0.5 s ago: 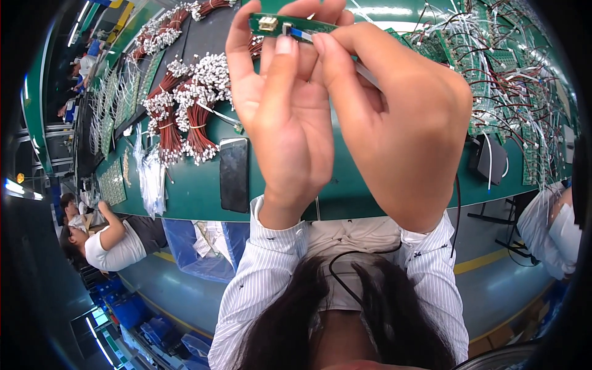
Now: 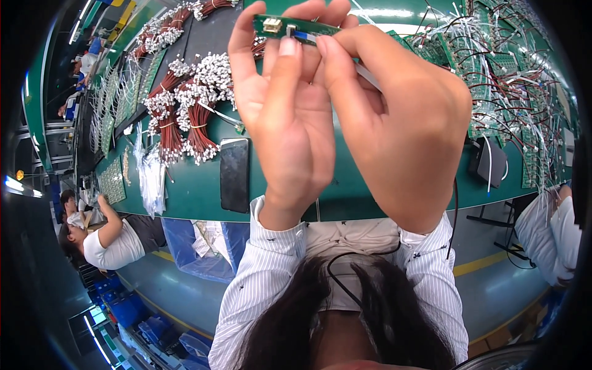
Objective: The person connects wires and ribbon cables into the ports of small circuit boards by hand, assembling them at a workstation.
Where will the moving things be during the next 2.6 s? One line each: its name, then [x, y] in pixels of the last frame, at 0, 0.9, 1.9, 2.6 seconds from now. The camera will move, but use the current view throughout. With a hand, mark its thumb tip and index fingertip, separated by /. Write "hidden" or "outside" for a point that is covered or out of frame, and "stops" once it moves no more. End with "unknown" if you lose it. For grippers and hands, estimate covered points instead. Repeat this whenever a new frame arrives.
left hand: [306, 32]/[268, 6] [287, 43]/[263, 9] [303, 33]/[274, 1] [297, 32]/outside
right hand: [333, 51]/[343, 56] [334, 54]/[341, 55] [335, 52]/[334, 46] [330, 49]/[332, 44]

